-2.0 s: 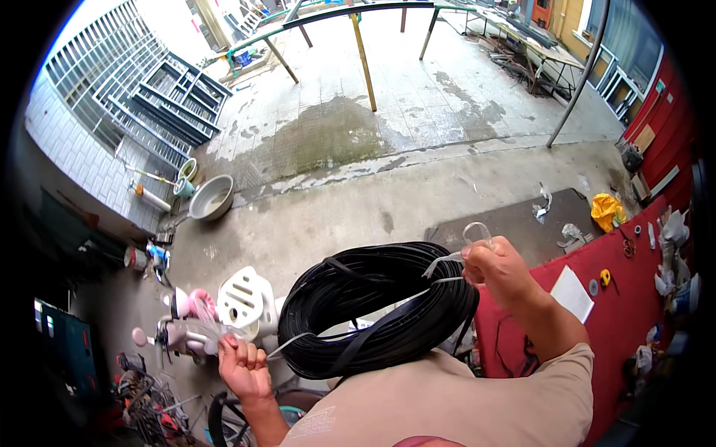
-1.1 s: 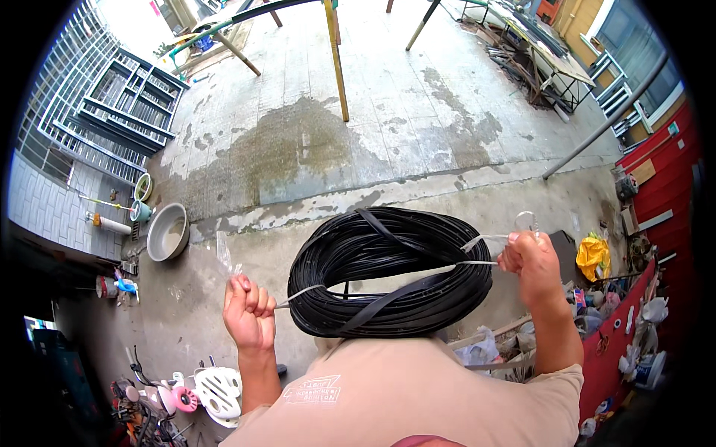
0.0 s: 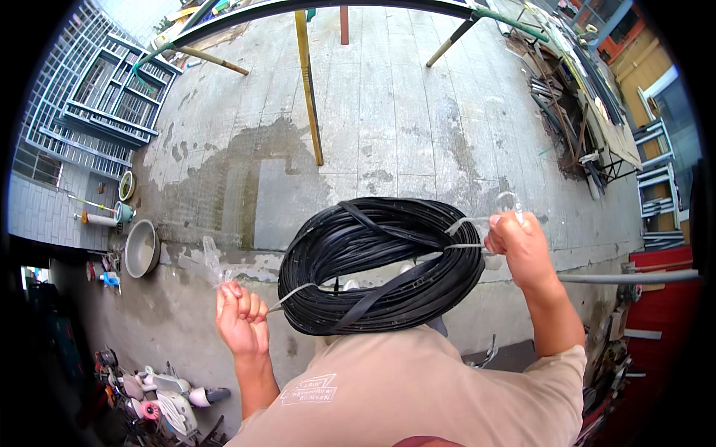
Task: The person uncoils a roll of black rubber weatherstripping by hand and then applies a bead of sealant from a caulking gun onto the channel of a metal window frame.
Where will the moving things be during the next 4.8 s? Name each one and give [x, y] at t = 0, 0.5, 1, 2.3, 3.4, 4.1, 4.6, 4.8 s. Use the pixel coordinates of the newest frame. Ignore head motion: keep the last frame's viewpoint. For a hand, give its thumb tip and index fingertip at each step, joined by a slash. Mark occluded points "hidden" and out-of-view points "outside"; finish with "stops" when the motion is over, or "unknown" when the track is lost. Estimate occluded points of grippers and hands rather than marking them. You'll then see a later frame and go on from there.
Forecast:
coil of black rubber weatherstripping: [380, 266] [412, 144] [396, 90] [374, 106] [355, 70] [356, 79] stops
left hand: [220, 286]/[234, 293] [291, 194]/[306, 196] [331, 137]/[343, 136] [373, 139]/[379, 138] [338, 81]/[342, 83] [330, 99]/[333, 99] [323, 105]/[323, 108] [337, 123]/[332, 133]
right hand: [495, 219]/[508, 246] [469, 98]/[486, 111] [421, 50]/[436, 53] [379, 83]/[387, 82] [374, 56]/[381, 59] [383, 56]/[384, 59] [390, 54]/[390, 55] [421, 60]/[423, 58]

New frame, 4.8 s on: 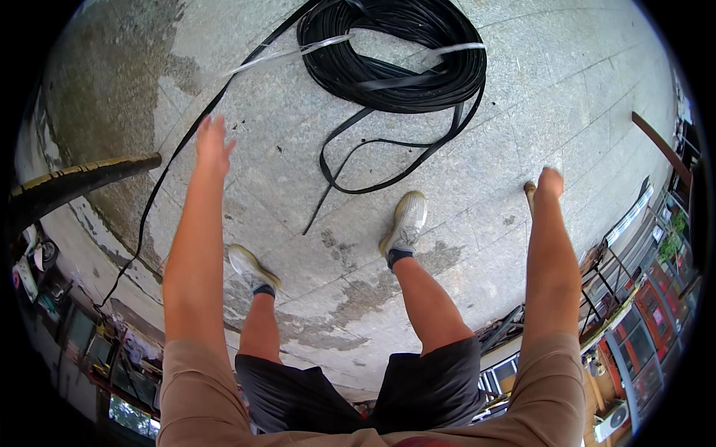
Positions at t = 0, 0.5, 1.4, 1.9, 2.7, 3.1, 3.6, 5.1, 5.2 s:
coil of black rubber weatherstripping: [392, 50] [392, 50] [395, 76] [410, 70] [438, 84] [434, 82] [455, 106] [372, 134] [376, 108]
left hand: [220, 119]/[209, 118] [313, 295]/[317, 292] [302, 282]/[306, 279] [324, 281]/[327, 276] [417, 253]/[402, 254] [386, 264]/[375, 256] [432, 243]/[420, 255] [341, 369]/[334, 366] [328, 402]/[330, 403]
right hand: [537, 172]/[542, 170] [427, 168]/[439, 148] [422, 141]/[421, 147] [466, 218]/[464, 219] [478, 194]/[472, 203] [516, 195]/[516, 197] [484, 194]/[509, 173] [387, 355]/[356, 308] [326, 354]/[313, 325]

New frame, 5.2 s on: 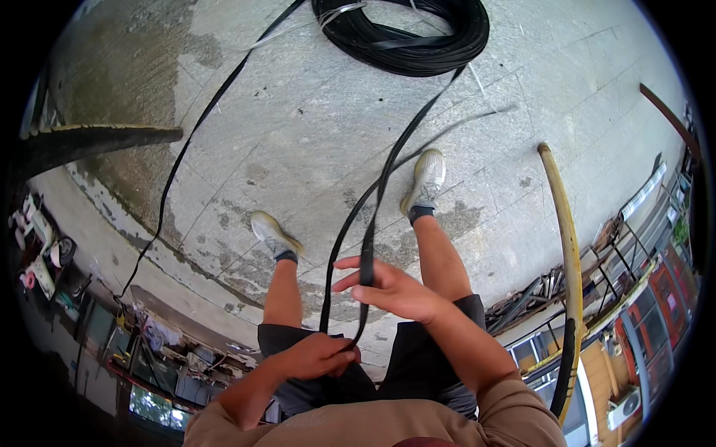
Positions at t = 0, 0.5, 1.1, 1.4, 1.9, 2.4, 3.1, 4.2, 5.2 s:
coil of black rubber weatherstripping: [401, 29] [403, 26] [386, 17] [393, 21] [424, 11] [409, 8] [405, 6] [368, 5] [439, 17]
left hand: [354, 354]/[356, 358] [266, 312]/[281, 296] [222, 263]/[215, 244] [195, 214]/[189, 202] [225, 118]/[216, 112] [268, 97]/[263, 101] [304, 8]/outside [318, 126]/[325, 85] unknown
right hand: [355, 290]/[342, 265] [303, 324]/[292, 310] [304, 344]/[306, 322] [411, 257]/[411, 234] [536, 169]/[542, 150] [477, 167]/[471, 152] [471, 176]/[468, 161] unknown

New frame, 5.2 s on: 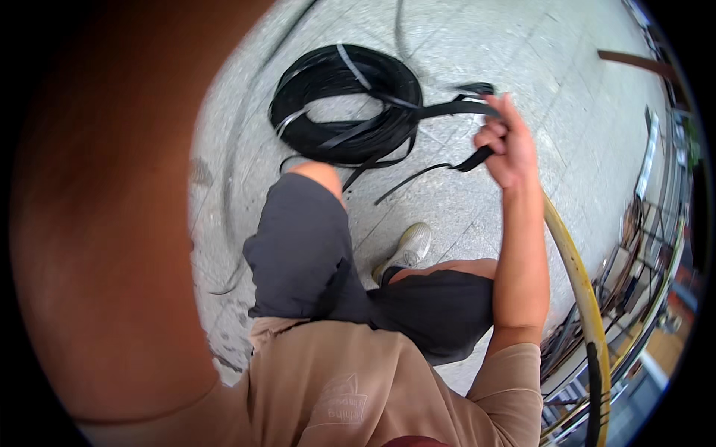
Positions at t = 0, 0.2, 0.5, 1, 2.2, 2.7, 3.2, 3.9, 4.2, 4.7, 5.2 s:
coil of black rubber weatherstripping: [346, 106] [360, 108] [356, 104] [342, 102] [321, 98] [319, 102] [295, 106] [297, 109] [310, 108] [334, 101] [350, 97]
right hand: [507, 98]/[484, 95] [485, 116]/[467, 108] [457, 147]/[442, 145] [422, 177]/[422, 164] [403, 216]/[399, 180] unknown

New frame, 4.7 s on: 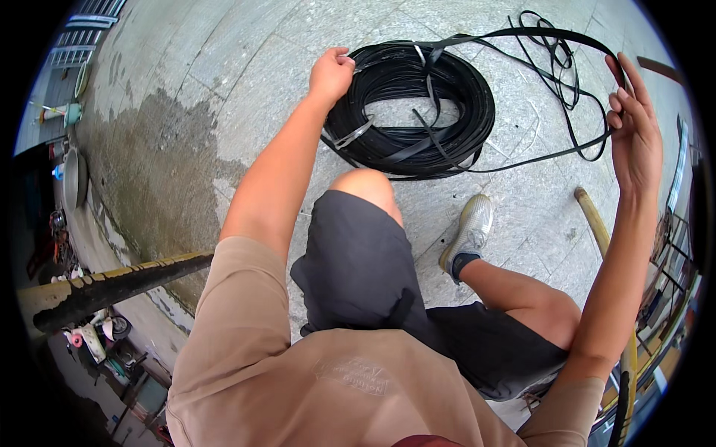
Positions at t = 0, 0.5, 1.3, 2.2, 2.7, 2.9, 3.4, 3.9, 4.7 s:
coil of black rubber weatherstripping: [408, 110] [424, 105] [417, 103] [433, 101] [433, 102] [432, 103] [433, 104] [428, 108] [437, 105]
left hand: [353, 63]/[348, 53] [419, 60]/[401, 48] [430, 63]/[422, 60] [511, 96]/[507, 102] [554, 160]/[561, 152] [547, 153]/[558, 146] [527, 152]/[541, 149] [490, 175]/[507, 173] [504, 162]/[521, 158]
right hand: [621, 91]/[616, 58] [615, 113]/[609, 79] [614, 113]/[609, 84] [635, 107]/[621, 81] [643, 122]/[624, 88] [641, 125]/[624, 94] [645, 90]/[631, 60] unknown

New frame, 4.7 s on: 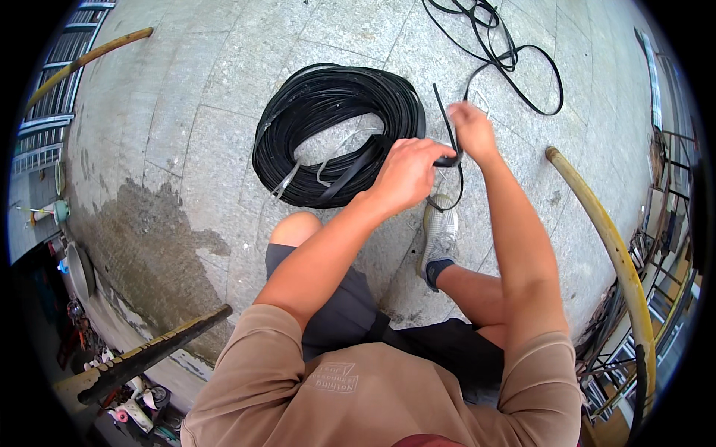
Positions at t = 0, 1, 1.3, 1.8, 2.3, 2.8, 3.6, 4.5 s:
coil of black rubber weatherstripping: [339, 135] [335, 136] [335, 136] [337, 137] [353, 135] [346, 137] [333, 137] [339, 137]
left hand: [430, 166]/[448, 154] [428, 153]/[440, 139] [420, 141]/[430, 126] [413, 130]/[423, 115] [290, 107]/[287, 96] [261, 160]/[269, 162] [246, 149]/[248, 147] [252, 143]/[256, 139]
right hand: [456, 123]/[456, 121] [417, 166]/[426, 163] [434, 152]/[441, 154] [465, 158]/[468, 162] [472, 192]/[470, 203] [470, 184]/[467, 192] [413, 156]/[414, 157] [396, 244]/[401, 243]

